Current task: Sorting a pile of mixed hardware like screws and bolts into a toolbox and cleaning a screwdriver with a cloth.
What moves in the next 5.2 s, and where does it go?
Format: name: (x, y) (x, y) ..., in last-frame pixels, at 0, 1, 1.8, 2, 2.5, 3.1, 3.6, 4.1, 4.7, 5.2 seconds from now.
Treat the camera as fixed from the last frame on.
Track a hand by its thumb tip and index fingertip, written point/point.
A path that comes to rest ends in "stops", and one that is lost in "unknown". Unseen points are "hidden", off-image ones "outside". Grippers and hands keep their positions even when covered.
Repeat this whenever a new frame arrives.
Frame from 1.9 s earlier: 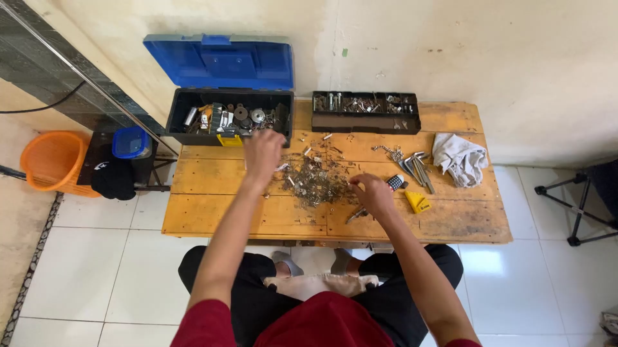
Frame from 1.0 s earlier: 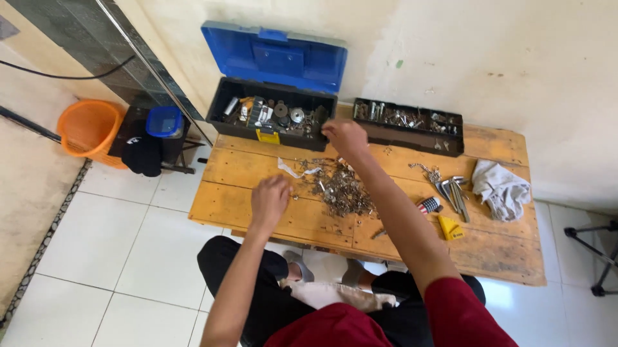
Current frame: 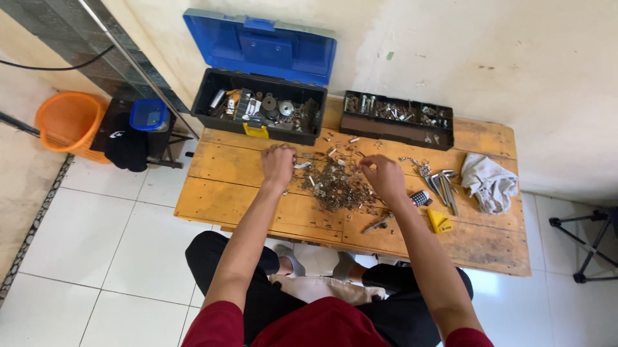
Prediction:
left hand: (292, 158)/(295, 163) (292, 121)/(296, 117) (302, 159)/(303, 155) (298, 168)/(301, 162) (301, 177)/(303, 174) (288, 184)/(290, 181) (291, 185)/(295, 180) (332, 194)/(335, 190) (335, 185)/(340, 182) (345, 171)/(347, 176)
right hand: (361, 166)/(360, 162) (372, 211)/(371, 205) (371, 165)/(372, 160) (366, 161)/(367, 156) (353, 141)/(355, 137) (302, 116)/(305, 115) (328, 120)/(329, 118) (373, 188)/(370, 184) (364, 186)/(361, 182) (375, 189)/(373, 184)

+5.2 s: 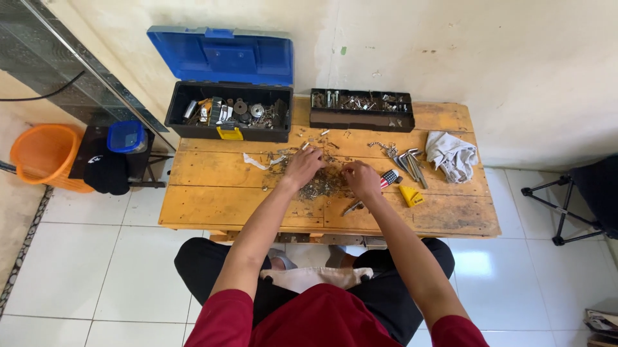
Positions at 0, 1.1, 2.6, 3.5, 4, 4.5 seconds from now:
left hand: (316, 162)/(319, 167) (299, 171)/(298, 171) (312, 172)/(314, 158) (325, 205)/(324, 205) stops
right hand: (345, 173)/(343, 170) (304, 125)/(301, 123) (380, 167)/(378, 163) (363, 188)/(362, 183) (349, 175)/(348, 172) (346, 174)/(348, 172)

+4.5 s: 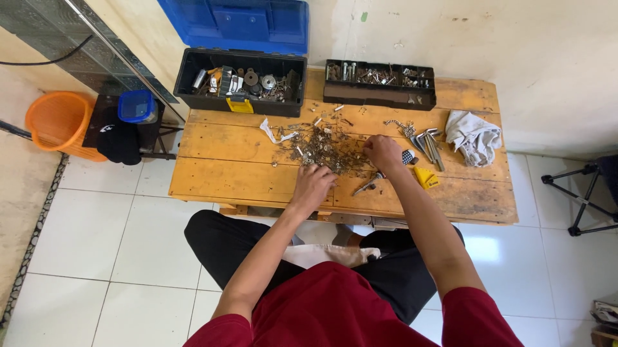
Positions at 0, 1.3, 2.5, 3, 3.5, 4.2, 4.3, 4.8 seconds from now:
white cloth: (473, 137) (473, 137) (473, 137) (473, 137) (473, 137) (476, 133) (476, 133) (493, 112)
left hand: (335, 183)/(333, 181) (308, 161)/(309, 160) (271, 141)/(271, 139) (271, 159)/(271, 153) (350, 161)/(353, 153) (382, 159)/(385, 151) (379, 158)/(382, 148) (403, 165)/(394, 150)
right hand: (362, 151)/(364, 149) (359, 143)/(361, 142) (303, 92)/(296, 90) (299, 92)/(297, 91) (422, 132)/(420, 125) (456, 156)/(472, 125) (459, 151)/(466, 126) (498, 130)/(500, 123)

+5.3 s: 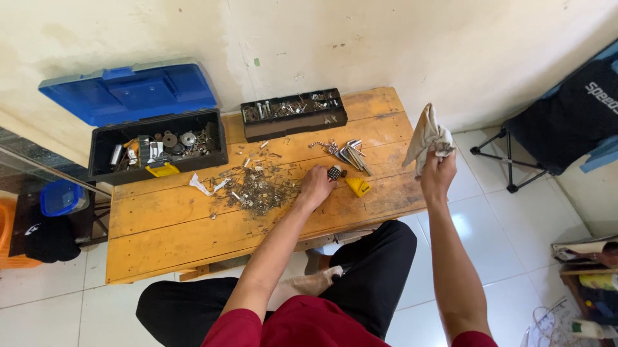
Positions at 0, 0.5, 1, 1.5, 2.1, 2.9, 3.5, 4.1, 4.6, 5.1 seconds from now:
white cloth: (428, 140) (370, 144) (254, 148) (232, 155) (260, 156) (260, 165) (275, 180) (266, 181) (286, 175) (274, 176)
screwdriver with American flag handle: (327, 179) (303, 162) (229, 159) (200, 160) (230, 183) (236, 193) (225, 191) (225, 195) (231, 191) (228, 188)
left hand: (337, 186)/(328, 180) (309, 159)/(294, 131) (237, 158)/(216, 142) (210, 160)/(186, 146) (232, 189)/(211, 173) (237, 202)/(218, 188) (223, 197)/(200, 188) (225, 195)/(205, 191) (236, 195)/(210, 188) (234, 192)/(208, 185)
right hand: (435, 149)/(434, 151) (375, 148)/(380, 135) (258, 155)/(264, 148) (239, 168)/(224, 149) (266, 173)/(257, 157) (267, 181)/(257, 164) (284, 195)/(273, 181) (270, 204)/(252, 191) (281, 185)/(281, 161) (273, 183)/(270, 167)

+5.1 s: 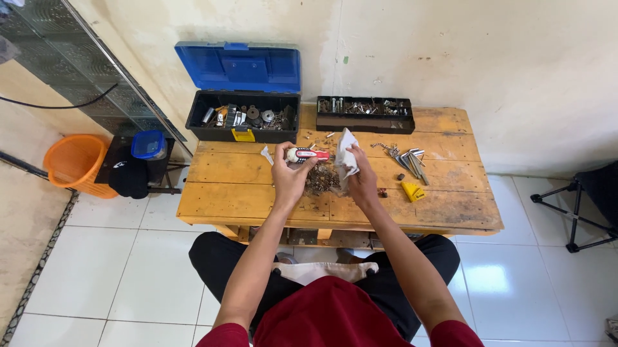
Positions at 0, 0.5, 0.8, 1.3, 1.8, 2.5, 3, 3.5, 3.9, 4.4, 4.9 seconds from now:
white cloth: (347, 158) (339, 160) (349, 162) (334, 159) (351, 151) (362, 149) (336, 158) (338, 145) (350, 154) (341, 149) (340, 137)
screwdriver with American flag handle: (312, 154) (314, 158) (312, 156) (313, 157) (326, 166) (319, 156) (314, 155) (316, 151) (312, 149) (319, 147) (318, 146)
left hand: (317, 157)/(295, 148) (316, 163)/(300, 148) (312, 163)/(296, 144) (315, 165)/(302, 145) (321, 173)/(318, 155) (317, 164)/(306, 142) (316, 162)/(299, 144) (316, 158)/(303, 140) (307, 154)/(296, 135) (317, 154)/(310, 136) (317, 153)/(307, 135)
right hand: (344, 164)/(346, 149) (346, 172)/(337, 156) (357, 171)/(347, 153) (336, 166)/(332, 153) (351, 153)/(346, 141) (363, 148)/(361, 135) (342, 164)/(336, 153) (343, 156)/(338, 143) (352, 163)/(349, 148) (344, 157)/(340, 146) (347, 145)/(340, 132)

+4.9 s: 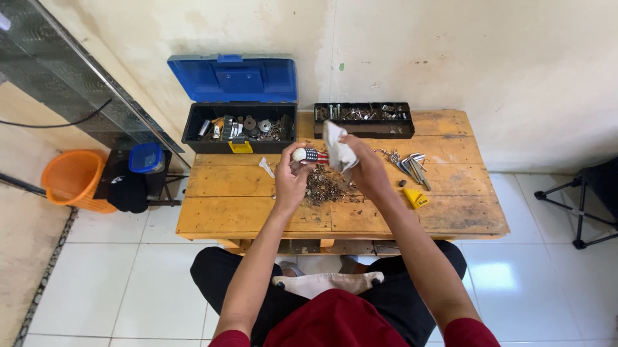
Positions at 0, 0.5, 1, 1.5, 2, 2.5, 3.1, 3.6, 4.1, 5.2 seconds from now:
white cloth: (338, 147) (346, 161) (333, 176) (336, 166) (340, 162) (348, 177) (364, 170) (378, 165) (387, 161) (358, 145)
screwdriver with American flag handle: (316, 157) (312, 160) (317, 165) (318, 163) (317, 165) (310, 161) (312, 156) (314, 148) (327, 143) (330, 146)
left hand: (315, 164)/(304, 146) (309, 166)/(299, 146) (319, 171)/(315, 148) (322, 170)/(315, 148) (321, 172)/(311, 151) (313, 166)/(301, 142) (320, 164)/(309, 147) (319, 158)/(314, 144) (322, 150)/(324, 140) (324, 154)/(327, 143)
right hand: (345, 154)/(338, 142) (354, 166)/(349, 154) (338, 174)/(331, 161) (340, 168)/(335, 154) (344, 163)/(341, 150) (353, 178)/(348, 164) (371, 171)/(368, 156) (384, 163)/(383, 152) (395, 157)/(394, 147) (357, 166)/(343, 149)

